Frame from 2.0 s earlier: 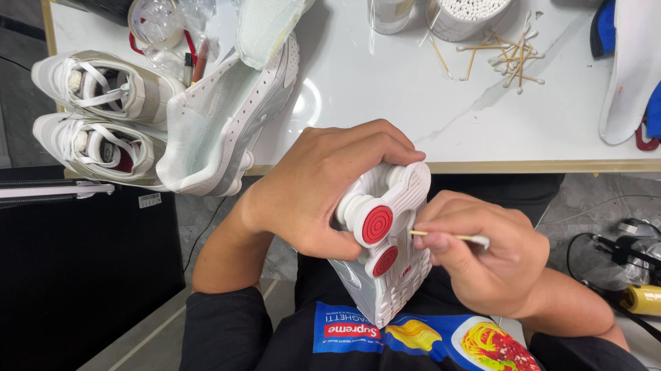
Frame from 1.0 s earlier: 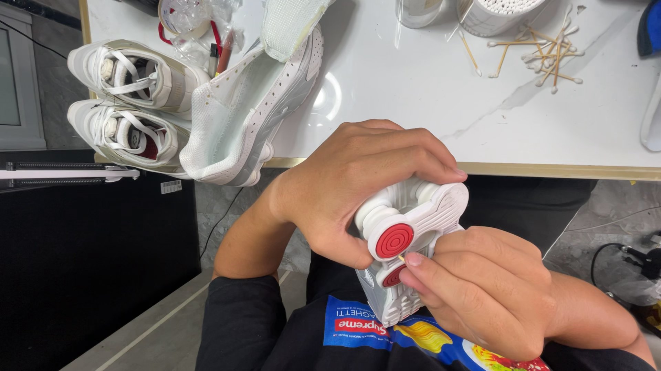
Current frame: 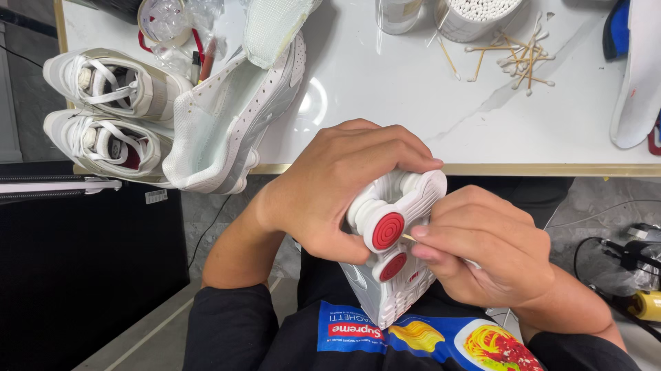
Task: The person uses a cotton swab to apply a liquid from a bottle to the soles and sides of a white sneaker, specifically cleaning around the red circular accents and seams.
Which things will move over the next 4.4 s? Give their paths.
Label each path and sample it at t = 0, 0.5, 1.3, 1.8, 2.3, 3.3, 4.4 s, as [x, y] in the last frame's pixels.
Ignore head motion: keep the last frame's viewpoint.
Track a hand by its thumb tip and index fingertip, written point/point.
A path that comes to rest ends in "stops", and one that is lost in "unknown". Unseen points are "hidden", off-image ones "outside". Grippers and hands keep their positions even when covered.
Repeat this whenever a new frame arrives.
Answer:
white sneaker with red sole circles: [390, 247] [389, 244] [397, 242] [400, 245] [396, 247] [379, 238] [359, 225]
wooden cotton swab: [432, 246] [418, 238] [448, 245] [438, 243] [440, 230] [555, 19] outside
left hand: [368, 254]/[423, 171] [384, 250]/[420, 165] [375, 246]/[423, 164] [389, 245]/[427, 167] [379, 250]/[420, 172] [363, 219]/[400, 145] [346, 205]/[379, 132]
right hand: [411, 237]/[423, 225] [410, 235]/[424, 223] [425, 233]/[427, 225] [415, 228]/[426, 222] [427, 223]/[433, 222] [526, 11]/[535, 21] outside

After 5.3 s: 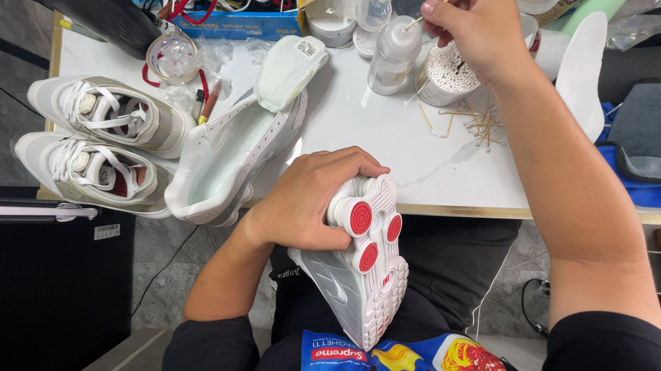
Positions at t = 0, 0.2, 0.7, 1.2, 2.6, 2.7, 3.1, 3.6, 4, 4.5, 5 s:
white sneaker with red sole circles: [362, 258] [360, 260] [369, 270] [374, 278] [379, 278] [377, 277] [378, 276] [378, 278] [379, 277] [378, 278] [371, 279]
wooden cotton swab: [426, 15] [436, 13] [420, 225] [404, 258] [407, 265] [399, 274] [406, 264] [406, 265] [405, 253] [403, 260] [386, 273]
left hand: [350, 239]/[378, 176] [349, 240]/[378, 177] [349, 263]/[388, 191] [354, 275]/[400, 199] [357, 271]/[399, 200] [357, 271]/[399, 200] [355, 273]/[397, 199] stops
right hand: [427, 6]/[429, 12] [434, 8]/[440, 18] [424, 221]/[433, 220] [391, 252]/[399, 247] [389, 259]/[396, 253] [387, 263]/[392, 256] [387, 257]/[394, 253] [388, 257]/[391, 253] [387, 251]/[393, 246] [386, 258]/[386, 250] [380, 261]/[382, 254]

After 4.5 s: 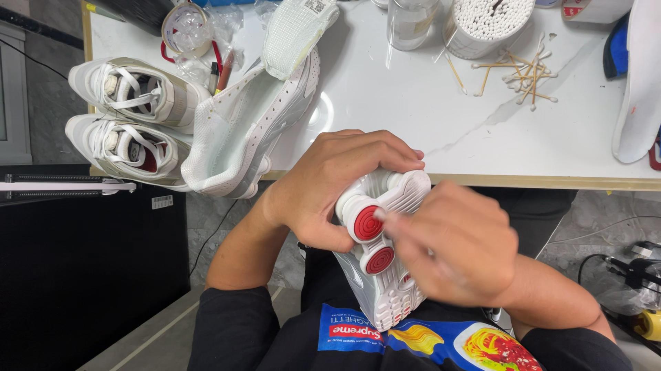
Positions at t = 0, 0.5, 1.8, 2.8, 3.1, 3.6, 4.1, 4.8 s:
wooden cotton swab: [406, 233] [387, 246] [401, 234] [382, 245] [382, 244] [382, 246] [380, 237] [382, 228]
right hand: [391, 230]/[385, 222] [382, 233]/[381, 226] [387, 231]/[383, 223] [380, 237]/[375, 228] [381, 241]/[377, 228] [386, 240]/[377, 229] [386, 238]/[377, 224] [388, 230]/[378, 220]

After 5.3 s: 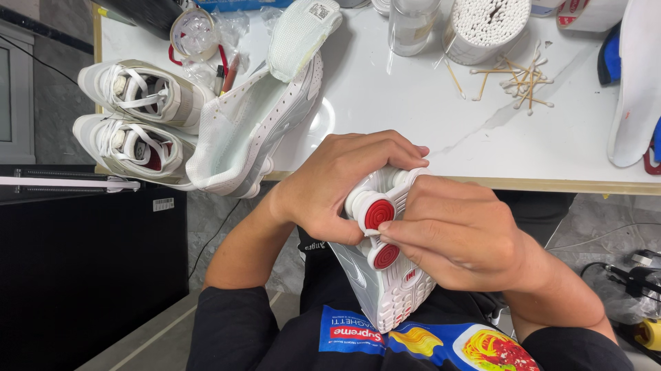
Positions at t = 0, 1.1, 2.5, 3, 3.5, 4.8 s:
white sneaker with red sole circles: [382, 250] [381, 251] [383, 252] [393, 255] [389, 252] [394, 244]
wooden cotton swab: [390, 235] [388, 227] [401, 221] [423, 215] [413, 224] [457, 209]
left hand: [361, 236]/[410, 168] [366, 236]/[419, 164] [372, 243]/[415, 174] [357, 252]/[409, 187] [363, 243]/[410, 178] [359, 233]/[408, 168]
right hand: [392, 237]/[388, 224] [387, 231]/[386, 219] [393, 218]/[395, 211] [408, 212]/[421, 203] [403, 222]/[410, 215] [443, 207]/[451, 202]

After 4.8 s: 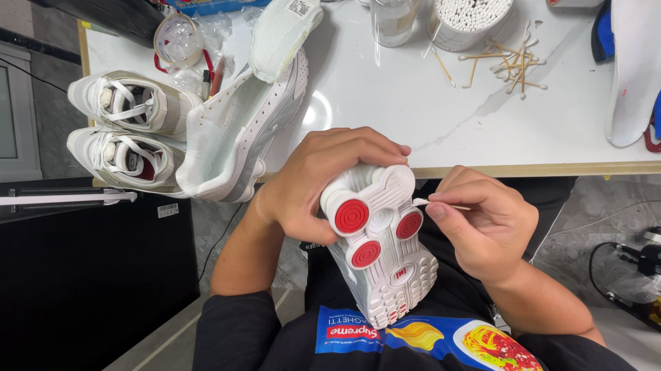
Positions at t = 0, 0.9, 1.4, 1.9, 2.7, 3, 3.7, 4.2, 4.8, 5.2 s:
white sneaker with red sole circles: [380, 245] [379, 238] [376, 243] [378, 244] [375, 251] [375, 244] [372, 234] [375, 218] stops
wooden cotton swab: [444, 205] [425, 218] [439, 225] [433, 242] [431, 227] [433, 208] [431, 223] [435, 237] [436, 238] [438, 226]
left hand: [345, 236]/[390, 168] [340, 228]/[387, 160] [330, 242]/[388, 177] [343, 252]/[391, 189] [332, 235]/[393, 174] [341, 222]/[388, 157] [340, 228]/[389, 172] [343, 233]/[383, 186] [352, 226]/[386, 180] [342, 224]/[386, 175]
right hand: [431, 204]/[438, 199] [412, 211]/[421, 211] [430, 217]/[437, 216] [420, 237]/[432, 228] [420, 230]/[427, 225] [424, 210]/[422, 210] [422, 226]/[430, 228] [424, 240]/[430, 238] [424, 240]/[431, 240] [427, 227]/[431, 229]

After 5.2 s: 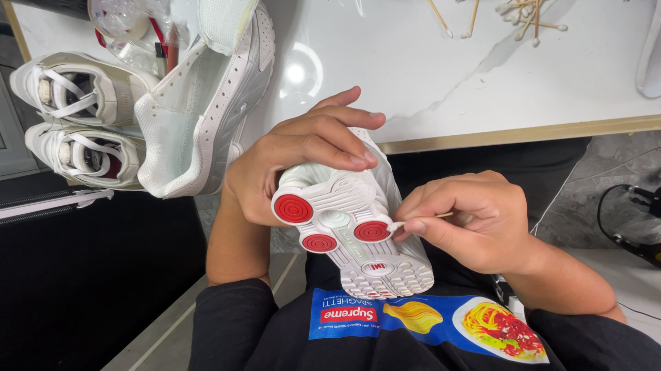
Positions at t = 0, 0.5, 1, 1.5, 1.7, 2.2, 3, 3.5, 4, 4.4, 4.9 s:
white sneaker with red sole circles: [352, 216] [349, 227] [353, 222] [354, 224] [353, 223] [355, 225] [360, 232] [359, 238] [361, 256] stops
wooden cotton swab: [421, 220] [419, 226] [430, 204] [416, 204] [414, 205] [404, 219] [409, 203] [413, 207] [413, 214] [422, 224] [412, 219]
left hand: [314, 225]/[356, 171] [318, 225]/[360, 163] [332, 213]/[360, 151] [342, 212]/[368, 143] [342, 211]/[368, 141] [330, 217]/[368, 138] [337, 222]/[376, 136] [334, 234]/[378, 147] [327, 239]/[380, 155] [320, 238]/[382, 152] [321, 237]/[379, 152]
right hand: [409, 221]/[414, 223] [408, 221]/[413, 224] [423, 204]/[425, 205] [405, 196]/[417, 192] [405, 197]/[417, 193] [391, 210]/[400, 206] [399, 197]/[404, 199] [406, 200]/[416, 198] [407, 211]/[410, 206] [394, 220]/[401, 210] [396, 219]/[401, 210]

